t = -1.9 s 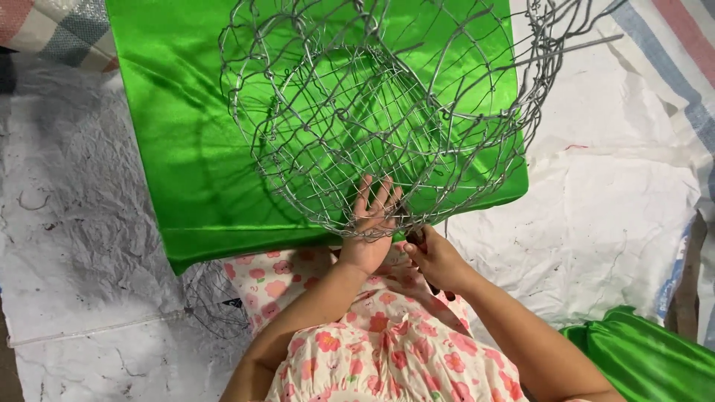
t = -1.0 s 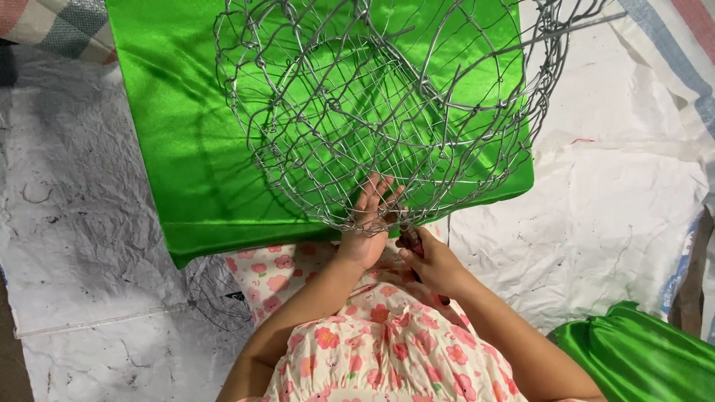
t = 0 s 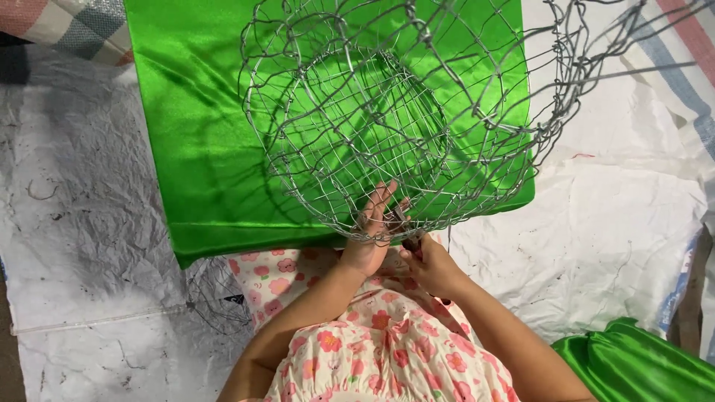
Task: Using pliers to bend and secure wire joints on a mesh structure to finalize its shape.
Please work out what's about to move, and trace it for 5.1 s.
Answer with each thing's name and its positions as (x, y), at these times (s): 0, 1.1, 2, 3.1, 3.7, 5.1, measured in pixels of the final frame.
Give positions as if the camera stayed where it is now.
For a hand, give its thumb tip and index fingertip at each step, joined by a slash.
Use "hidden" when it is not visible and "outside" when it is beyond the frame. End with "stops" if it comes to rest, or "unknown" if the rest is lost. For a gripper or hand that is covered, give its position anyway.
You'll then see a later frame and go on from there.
silver wire mesh basket: (402, 109) (397, 111) (401, 112) (398, 108) (390, 104) (387, 92)
red and black pliers: (412, 242) (419, 244) (418, 257) (450, 238) (464, 203) (461, 176)
left hand: (376, 209)/(383, 182) (357, 234)/(351, 197) (361, 217)/(356, 209) (365, 215)/(362, 194) (366, 210)/(364, 188) (386, 219)/(351, 189)
right hand: (393, 253)/(409, 256) (405, 249)/(413, 252) (402, 266)/(409, 250) (441, 250)/(448, 236) (461, 218)/(471, 203) (510, 177)/(518, 153)

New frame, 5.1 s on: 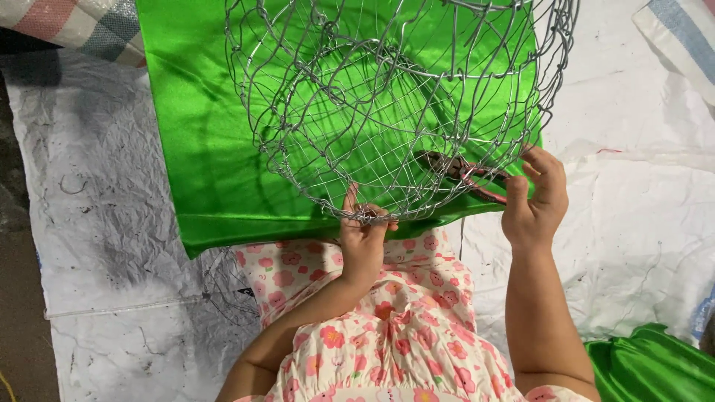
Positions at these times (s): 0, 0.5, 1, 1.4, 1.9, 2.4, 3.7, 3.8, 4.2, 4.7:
silver wire mesh basket: (389, 89) (381, 79) (369, 52) (376, 30) (379, 29) (372, 33) (375, 35) (373, 38) (372, 44) (370, 45)
left hand: (389, 217)/(355, 186) (381, 224)/(359, 194) (367, 210)/(355, 185) (375, 184)/(397, 164) (366, 179)/(384, 175) (367, 183)/(379, 179) (324, 138)/(324, 116) (322, 139)/(323, 116) (323, 137)/(330, 112) (333, 133)/(341, 113)
right hand: (513, 173)/(522, 149) (484, 148)/(531, 110) (475, 92)/(523, 51) (494, 81)/(531, 49) (496, 75)/(545, 37) (480, 80)/(537, 34) (486, 80)/(536, 41) (486, 84)/(535, 44) (481, 89)/(531, 49) (473, 96)/(525, 55)

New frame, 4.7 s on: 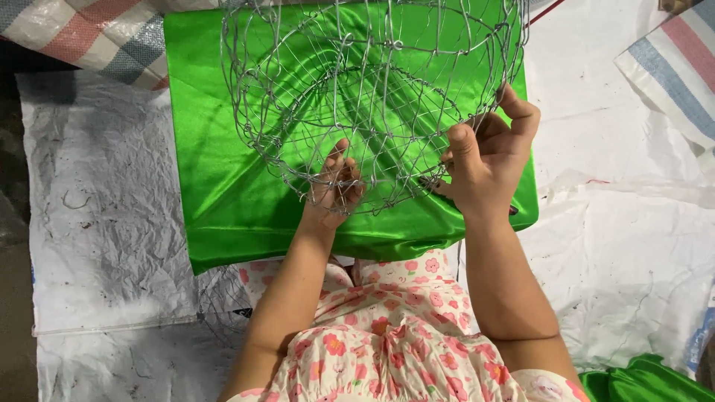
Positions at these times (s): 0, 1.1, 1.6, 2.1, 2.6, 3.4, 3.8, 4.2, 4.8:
silver wire mesh basket: (371, 83) (372, 84) (373, 88) (378, 80) (366, 51) (373, 16) (378, 1) outside outside
left hand: (336, 159)/(343, 142) (343, 179)/(353, 180) (329, 197)/(358, 177) (319, 206)/(258, 192) (384, 162)/(372, 141) (371, 99)/(367, 108) (375, 82)/(366, 92) (353, 93)/(329, 60) (215, 124)/(178, 102)
right hand: (460, 125)/(504, 92) (456, 119)/(501, 88) (458, 115)/(503, 86) (474, 96)/(515, 65) outside (414, 136)/(420, 124) (405, 89)/(444, 54) (400, 67)/(469, 9) (395, 58)/(402, 48)

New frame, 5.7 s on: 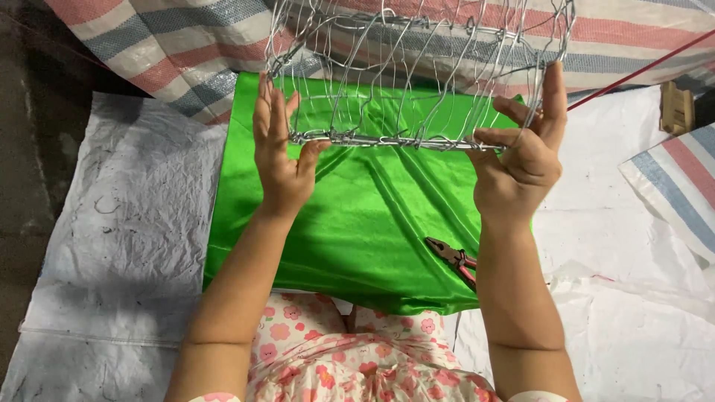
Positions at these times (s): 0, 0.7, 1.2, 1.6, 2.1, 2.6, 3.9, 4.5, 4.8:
silver wire mesh basket: (416, 61) (395, 94) (387, 96) (391, 97) (390, 90) (393, 97) (392, 106) (395, 109) (397, 110)
red and black pliers: (461, 262) (461, 262) (461, 262) (467, 251) (467, 246) (419, 233) (445, 196) (442, 201) (447, 190)
left hand: (331, 136)/(278, 95) (373, 149)/(335, 100) (403, 75)/(379, 82) (395, 91)/(388, 79) (381, 100)/(383, 71) (387, 106)/(377, 86) (395, 136)/(394, 122) (397, 137)/(394, 133) (400, 145)/(394, 137)
right hand: (467, 147)/(478, 142) (450, 120)/(464, 110) (483, 188)/(521, 163) (468, 258)/(495, 242) (458, 263)/(478, 252) (423, 256)/(393, 222) (454, 215)/(420, 201) (447, 215)/(413, 204) (435, 208)/(434, 196)

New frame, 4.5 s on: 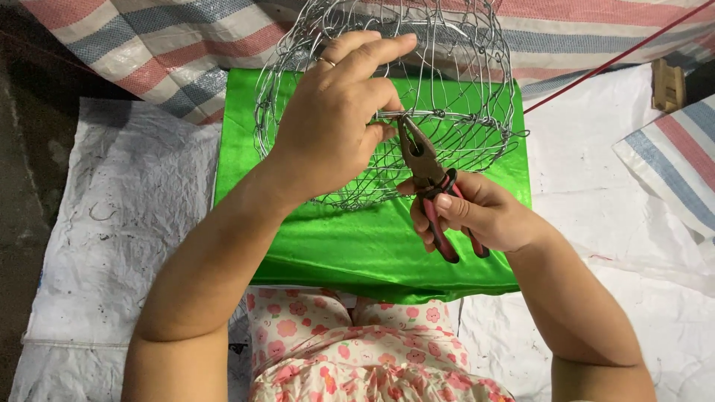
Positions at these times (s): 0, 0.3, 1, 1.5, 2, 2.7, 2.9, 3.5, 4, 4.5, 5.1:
silver wire mesh basket: (387, 97) (388, 98) (388, 96) (389, 98) (389, 100) (389, 100) (392, 96) (391, 95) (395, 100) (406, 101) (409, 106)
red and black pliers: (436, 188) (441, 179) (432, 195) (435, 188) (431, 184) (439, 158) (443, 147) (439, 180) (415, 227) (402, 260) (406, 257)
left hand: (390, 126)/(386, 120) (393, 133)/(386, 125) (393, 128)/(391, 123) (393, 128)/(397, 123) (381, 127)/(395, 125) (373, 119)/(396, 120) (377, 115)/(396, 113) (393, 137)/(387, 123) (381, 138)/(399, 133) (414, 172)/(411, 166) (420, 191)/(422, 171)
right hand: (442, 201)/(408, 193) (430, 198)/(428, 187) (436, 214)/(412, 211) (445, 204)/(412, 196) (422, 205)/(419, 193) (446, 163)/(454, 143) (448, 151)/(454, 134) (433, 202)/(426, 192) (415, 252)/(394, 218) (405, 286)/(376, 245) (409, 278)/(391, 257)

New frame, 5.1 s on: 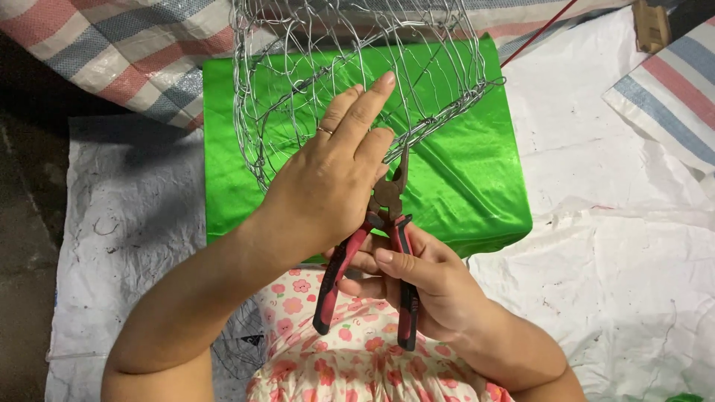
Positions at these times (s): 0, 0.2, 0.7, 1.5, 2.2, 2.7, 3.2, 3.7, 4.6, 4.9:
silver wire mesh basket: (357, 73) (356, 70) (360, 76) (358, 81) (378, 89) (381, 87) (365, 83) (367, 87) (375, 87) (376, 88)
red and black pliers: (381, 232) (384, 236) (388, 239) (392, 241) (390, 252) (394, 249) (401, 242) (407, 252) (381, 253) (386, 248)
left hand: (385, 162)/(383, 141) (378, 169)/(396, 133) (383, 175)/(399, 142) (385, 177)/(396, 147) (382, 180)/(391, 159) (383, 186)/(405, 156) (390, 196)/(411, 149) (372, 167)/(396, 142) (376, 181)/(417, 136) (380, 184)/(414, 138)
right hand: (384, 254)/(365, 234) (389, 260)/(362, 234) (391, 262)/(373, 247) (395, 271)/(361, 244) (397, 284)/(359, 249) (396, 256)/(362, 247) (399, 240)/(380, 247) (404, 274)/(378, 240) (376, 280)/(353, 258) (385, 269)/(367, 253)

